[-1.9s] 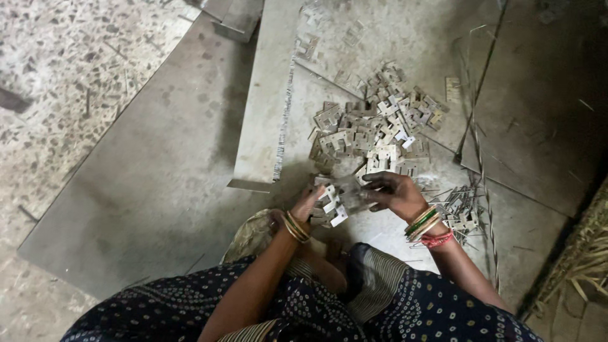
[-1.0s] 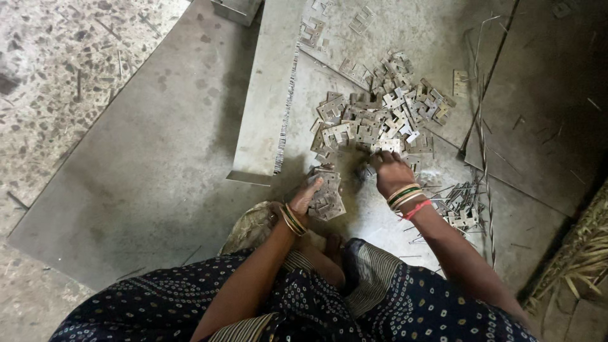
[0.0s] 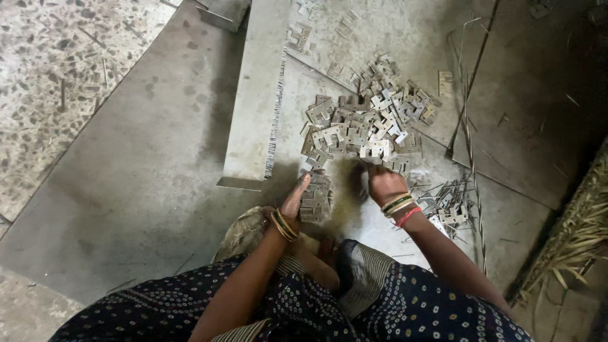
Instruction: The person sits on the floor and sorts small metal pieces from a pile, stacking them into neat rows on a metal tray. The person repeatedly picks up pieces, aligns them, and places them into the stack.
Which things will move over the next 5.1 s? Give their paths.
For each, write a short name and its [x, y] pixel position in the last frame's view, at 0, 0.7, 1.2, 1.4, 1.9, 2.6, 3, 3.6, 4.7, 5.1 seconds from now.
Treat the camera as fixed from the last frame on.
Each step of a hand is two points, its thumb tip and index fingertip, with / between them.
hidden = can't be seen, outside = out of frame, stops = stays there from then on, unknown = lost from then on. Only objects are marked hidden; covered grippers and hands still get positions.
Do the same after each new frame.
left hand: [309, 175]/[324, 180] [310, 183]/[323, 189] [315, 187]/[318, 180] [309, 184]/[317, 182] [305, 183]/[318, 186] [312, 189]/[319, 186] stops
right hand: [370, 177]/[368, 163] [374, 164]/[372, 147] [360, 175]/[363, 163] [353, 170]/[364, 157] [369, 174]/[370, 159] [373, 169]/[375, 158] [374, 181]/[379, 173] [354, 197]/[363, 188] [380, 195]/[384, 182] [396, 179]/[409, 168]

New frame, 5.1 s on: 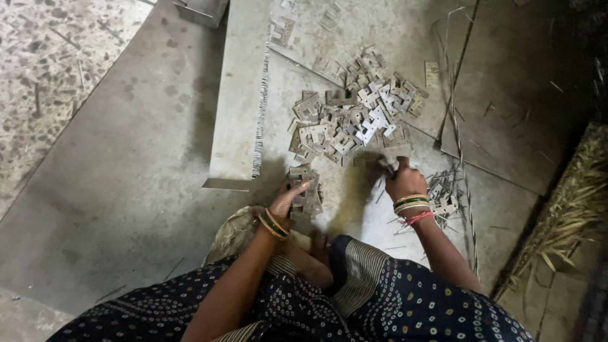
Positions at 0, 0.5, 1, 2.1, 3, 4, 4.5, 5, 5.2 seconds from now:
stack of metal hinge plates: [304, 192] [310, 191] [311, 190] [285, 129] [244, 147] [240, 138] [244, 136] stops
left hand: [305, 183]/[313, 181] [317, 180]/[311, 163] [310, 178]/[321, 174] [302, 151]/[286, 111] [263, 156]/[242, 89] [191, 104]/[225, 96] [189, 99]/[222, 90] [193, 95]/[221, 86] [232, 113]/[231, 86]
right hand: [387, 171]/[400, 160] [356, 189]/[353, 174] [405, 179]/[415, 165] [330, 157]/[331, 138] [266, 158]/[262, 111] [249, 161]/[247, 109] [251, 156]/[266, 102] [248, 159]/[264, 109] [246, 159]/[266, 110]

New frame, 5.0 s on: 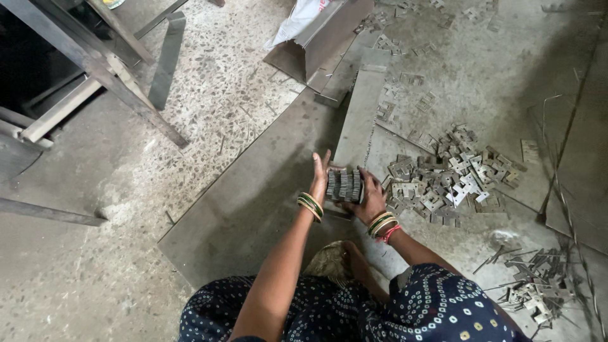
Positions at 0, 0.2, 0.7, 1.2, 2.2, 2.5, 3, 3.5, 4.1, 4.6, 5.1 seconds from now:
stack of metal hinge plates: [344, 185] [346, 187] [347, 189] [346, 165] [359, 66] [370, 69] stops
left hand: [314, 150]/[332, 147] [340, 165]/[340, 147] [339, 203]/[344, 173] [338, 180]/[347, 153] [354, 87]/[362, 55] [369, 105]/[368, 74] [398, 285]/[402, 269] [390, 277]/[387, 267] [403, 270]/[402, 262] [400, 248]/[406, 249] [390, 234]/[400, 233]
right hand: [341, 206]/[361, 168] [339, 206]/[362, 168] [352, 210]/[371, 173] [344, 243]/[341, 213] [349, 262]/[323, 234] [360, 250]/[348, 222] [492, 186]/[498, 170] [478, 194]/[482, 162] [463, 217]/[473, 198] [448, 231]/[440, 208] [454, 209]/[459, 188]

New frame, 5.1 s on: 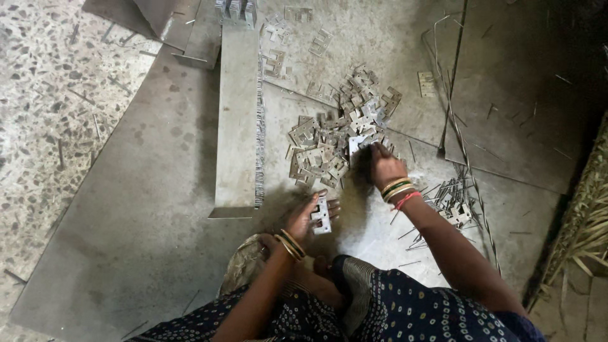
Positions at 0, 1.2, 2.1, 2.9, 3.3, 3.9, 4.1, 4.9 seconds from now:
left hand: [314, 198]/[325, 192] [318, 195]/[324, 193] [324, 204]/[322, 189] [318, 205]/[323, 195] [313, 195]/[328, 205] [316, 203]/[322, 200] [308, 198]/[321, 199] [323, 211]/[313, 186]
right hand: [368, 159]/[369, 136] [361, 211]/[356, 198] [357, 188]/[367, 177] [350, 163]/[369, 153] [342, 192]/[338, 174] [354, 163]/[359, 156] [354, 186]/[349, 170] [360, 178]/[359, 170]

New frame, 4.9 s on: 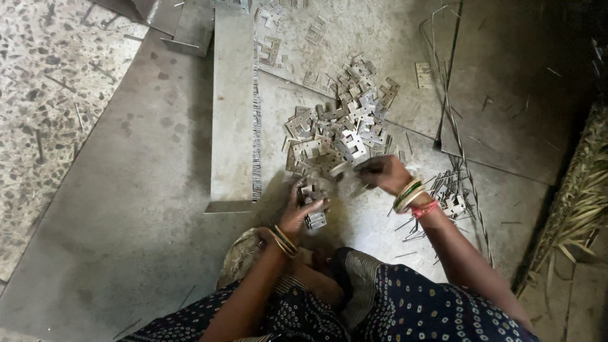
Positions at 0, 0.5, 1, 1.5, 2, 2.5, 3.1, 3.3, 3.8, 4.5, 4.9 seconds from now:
stack of metal hinge plates: [313, 207] [306, 209] [317, 210] [315, 209] [311, 209] [310, 211] [308, 208] [297, 205] [296, 207] [309, 206] [307, 206]
left hand: [319, 203]/[308, 178] [311, 204]/[303, 182] [318, 203]/[309, 180] [309, 195]/[317, 188] [307, 191]/[312, 184] [308, 192]/[314, 184] [305, 194]/[308, 186] [294, 191]/[298, 187] [286, 194]/[298, 187] [291, 184]/[316, 191] [310, 190]/[313, 183]
right hand: [357, 170]/[355, 162] [372, 142]/[370, 129] [390, 177]/[377, 171] [380, 173]/[382, 163] [394, 178]/[395, 168] [390, 163]/[394, 143] [377, 168]/[381, 163] [357, 176]/[365, 164] [378, 172]/[389, 159] [356, 175]/[355, 163] [369, 191]/[372, 179]

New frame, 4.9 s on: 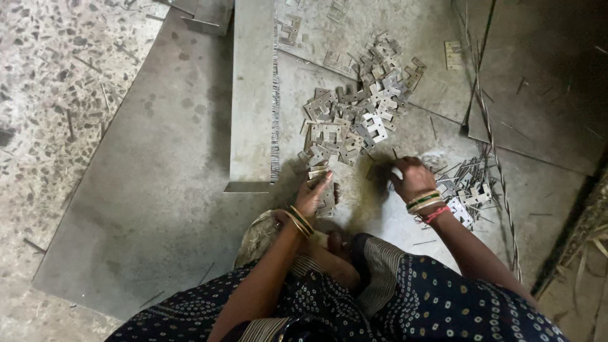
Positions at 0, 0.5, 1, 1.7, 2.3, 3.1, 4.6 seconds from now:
stack of metal hinge plates: [324, 191] [322, 190] [303, 197] [303, 196] [309, 194] [315, 196] [324, 192]
left hand: [328, 175]/[331, 168] [300, 164]/[327, 169] [283, 175]/[309, 182] [287, 172]/[307, 179] [292, 169]/[316, 177] [299, 171]/[321, 176] [302, 168]/[326, 174]
right hand: [387, 178]/[391, 165] [366, 186]/[370, 178] [327, 128]/[315, 113] [306, 167]/[284, 152] [323, 157]/[308, 123] [354, 154]/[345, 148] [371, 148]/[378, 134]

